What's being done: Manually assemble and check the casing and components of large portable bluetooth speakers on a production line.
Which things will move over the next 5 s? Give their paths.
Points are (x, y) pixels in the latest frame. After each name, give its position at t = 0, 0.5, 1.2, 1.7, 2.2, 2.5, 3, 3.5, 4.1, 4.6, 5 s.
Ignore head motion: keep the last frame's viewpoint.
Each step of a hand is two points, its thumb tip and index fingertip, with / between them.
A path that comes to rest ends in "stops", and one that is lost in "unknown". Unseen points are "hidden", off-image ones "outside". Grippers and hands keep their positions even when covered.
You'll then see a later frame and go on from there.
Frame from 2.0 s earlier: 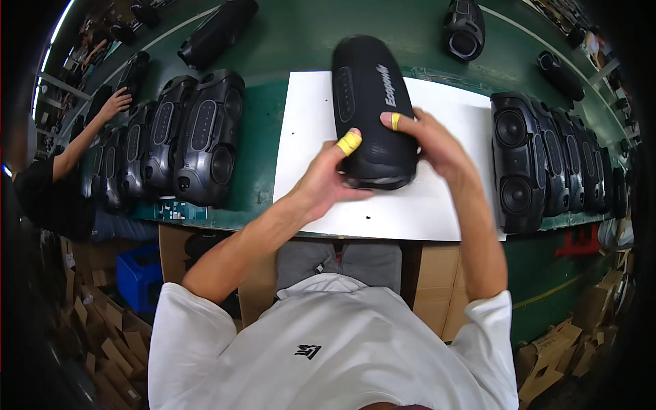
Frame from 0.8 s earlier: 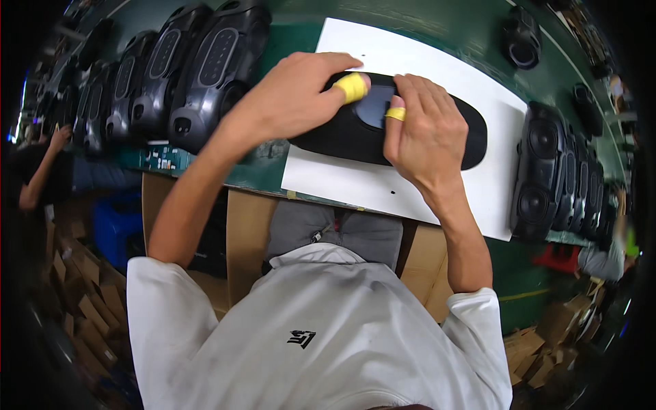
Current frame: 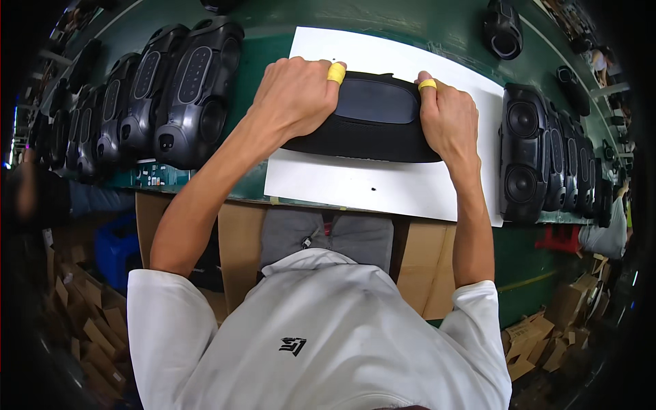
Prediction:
black mesh-covered Ecopower speaker: (364, 117) (366, 115) (372, 105) (384, 85) (392, 75) (388, 87) (382, 105) (383, 122) (383, 112) (442, 10) (459, 13)
left hand: (330, 74)/(325, 76) (338, 74)/(321, 89) (258, 55)/(298, 62) (303, 39)/(321, 86) (358, 51)/(341, 20) (366, 99)/(333, 63) (331, 141)/(321, 62) (331, 167)/(322, 90) (336, 143)/(328, 60) outside outside
right hand: (424, 77)/(426, 97) (357, 78)/(360, 71) (443, 119)/(469, 94) (455, 54)/(458, 77) (469, 61)/(469, 69) (446, 55)/(439, 78) (356, 52)/(365, 63) (338, 79)/(356, 93) (474, 99)/(464, 108) outside/(498, 16) (504, 20)/(500, 21)

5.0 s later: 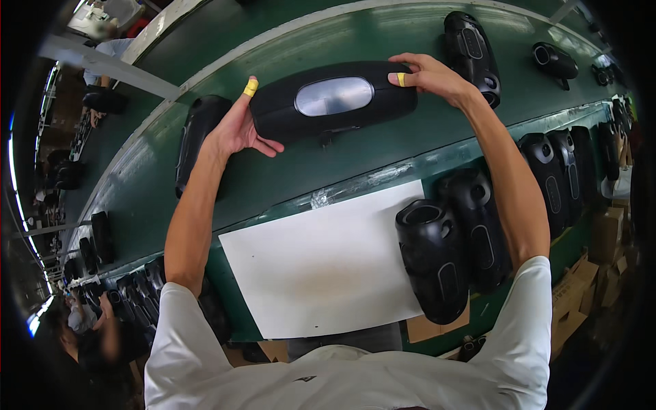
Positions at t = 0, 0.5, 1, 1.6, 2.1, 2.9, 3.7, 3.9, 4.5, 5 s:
black mesh-covered Ecopower speaker: (333, 101) (357, 86) (357, 67) (375, 74) (409, 78) (480, 118) stops
black speaker with exposed drivers: (472, 56) (472, 56) (472, 56) (472, 56) (491, 59) (489, 37) outside outside (354, 293) (317, 352)
left hand: (253, 76)/(287, 103) (287, 78)/(306, 97) (305, 92)/(293, 63) (300, 110)/(308, 62) (352, 118)/(360, 59) outside outside outside (347, 261)/(379, 214) (281, 390)/(277, 355)
right hand: (387, 77)/(391, 61) (412, 81)/(411, 53) (420, 82)/(418, 44) (457, 77)/(466, 55) (496, 83)/(514, 79) (536, 46)/(524, 56) outside/(512, 27) (522, 97)/(551, 78) (332, 343)/(379, 278) (366, 348)/(367, 310)

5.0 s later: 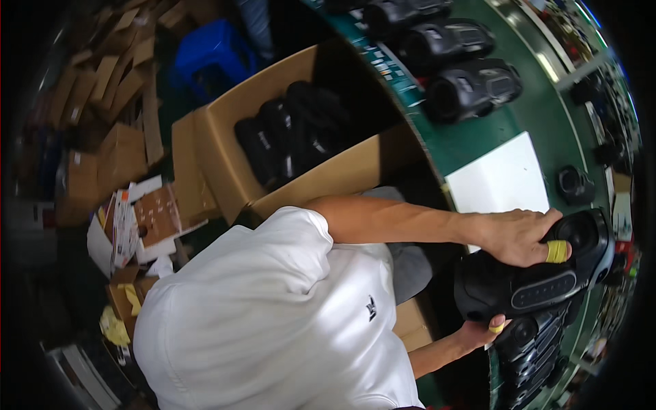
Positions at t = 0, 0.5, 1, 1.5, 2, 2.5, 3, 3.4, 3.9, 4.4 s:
black speaker with exposed drivers: (533, 269) (478, 266) (392, 353) (394, 341) (389, 339) (424, 344) stops
black portable speaker: (575, 186) (575, 186) (575, 186) (575, 186) (575, 186) (575, 186) (578, 208) (596, 199) (445, 364) (370, 361)
left hand: (564, 254)/(552, 228) (480, 296)/(490, 218) (439, 321)/(447, 314) (462, 305)/(462, 291) (585, 197)/(584, 183) (602, 187)/(588, 173) (591, 192)/(576, 207) (604, 175)/(593, 190) (450, 348)/(456, 335) (379, 358)/(377, 347)
right hand: (498, 315)/(518, 292) (391, 327)/(446, 280) (378, 347)/(380, 350) (391, 327)/(374, 346) (384, 331)/(377, 335) (411, 352)/(405, 350) (590, 225)/(574, 219) (597, 218)/(576, 207) (411, 384)/(429, 373) (361, 363)/(360, 359)

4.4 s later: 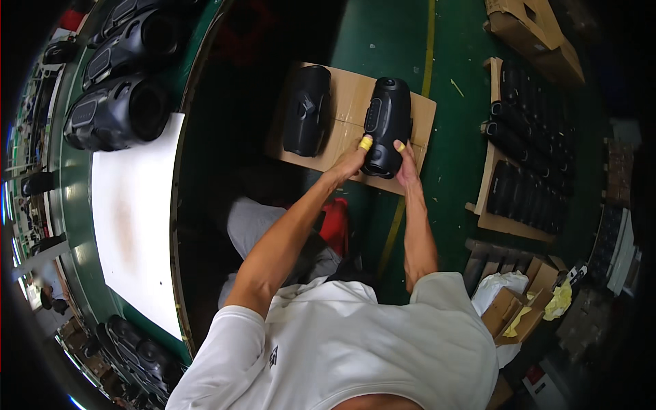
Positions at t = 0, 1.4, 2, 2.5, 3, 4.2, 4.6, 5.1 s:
black speaker with exposed drivers: (306, 110) (315, 111) (258, 176) stops
black portable speaker: (386, 127) (367, 128) (340, 147) stops
large glossy black speaker body: (144, 351) (144, 351) (144, 351) (144, 351) (144, 351) (144, 351) (116, 316) (113, 247)
left hand: (370, 137)/(364, 138) (325, 142)/(295, 125) (241, 236)/(244, 236) (293, 242)/(294, 236) (212, 272)/(212, 264) (176, 372)/(179, 361) (148, 355)/(146, 345) (105, 282)/(107, 271)
right hand: (396, 141)/(397, 130) (358, 138)/(389, 132) (224, 212)/(262, 203) (127, 223)/(142, 213) (108, 205)/(127, 195) (95, 312)/(106, 301) (71, 271)/(88, 258) (100, 190)/(114, 175)

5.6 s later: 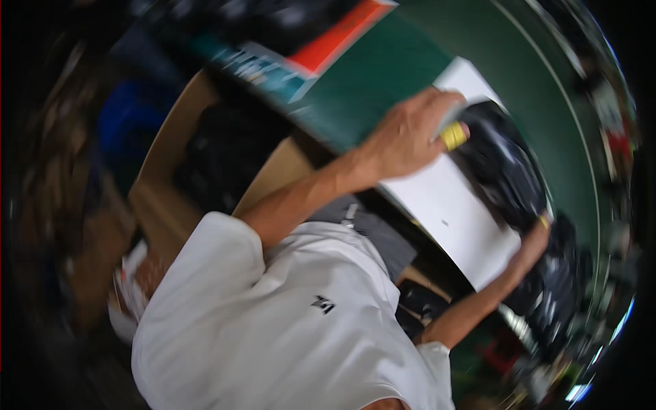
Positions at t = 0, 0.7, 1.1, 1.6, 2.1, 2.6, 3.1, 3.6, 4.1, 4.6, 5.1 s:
large glossy black speaker body: (497, 164) (500, 153) (493, 157) (493, 157) (493, 157) (491, 165) (491, 159) (486, 163) (483, 165) (483, 159) (492, 165)
black Ecopower mesh cover: hidden (201, 185) (164, 192) (423, 232) (465, 213) (474, 171) (473, 165) (475, 169) (482, 169) (483, 161) (481, 169)
left hand: (456, 131)/(460, 97) (207, 174)/(202, 172) (155, 187)/(148, 173) (397, 255)/(454, 182) (443, 213)/(499, 156) (449, 165)/(502, 137) (470, 160)/(505, 140) (520, 153)/(513, 143) (517, 151)/(513, 145) (485, 146)/(504, 117) (480, 155)/(503, 123)
right hand: (543, 217)/(542, 209) (545, 200)/(544, 196) (509, 204)/(556, 195) (403, 280)/(476, 249) (484, 255)/(538, 219) (484, 230)/(527, 200) (483, 217)/(532, 178) (491, 214)/(531, 176) (535, 173)/(532, 175) (540, 176)/(535, 175) (518, 142)/(513, 166)

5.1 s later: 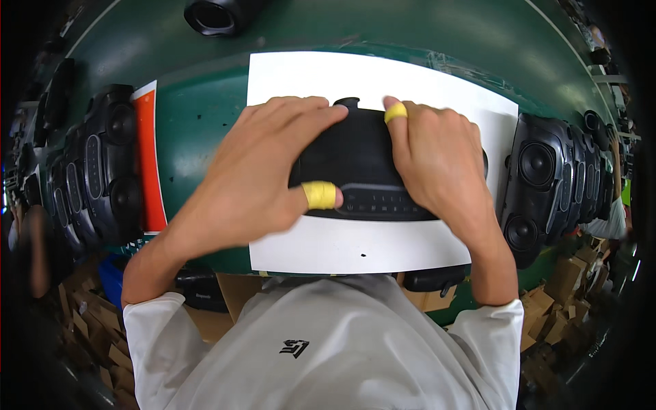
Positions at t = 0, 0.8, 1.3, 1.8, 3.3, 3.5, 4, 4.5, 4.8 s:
large glossy black speaker body: (374, 164) (364, 168) (366, 147) (410, 116) (393, 171) (390, 172) (378, 157) (382, 169) (387, 170)
black Ecopower mesh cover: (371, 164) (378, 175) (369, 156) (417, 130) (400, 189) (402, 191) (381, 176) (381, 187) (383, 190)
left hand: (330, 198)/(340, 116) (351, 122)/(339, 121) (339, 96)/(324, 92) (347, 126)/(382, 118) (374, 135)/(367, 117) (377, 136)/(368, 118) (374, 116)/(355, 107) (380, 143)/(369, 128) (313, 145)/(313, 105)
right hand: (390, 109)/(409, 136) (481, 159)/(490, 133) (443, 167)/(460, 155) (402, 212)/(481, 126) (479, 150)/(468, 139) (473, 165)/(468, 145) (443, 155)/(452, 130) (407, 170)/(420, 140) (411, 173)/(427, 142)

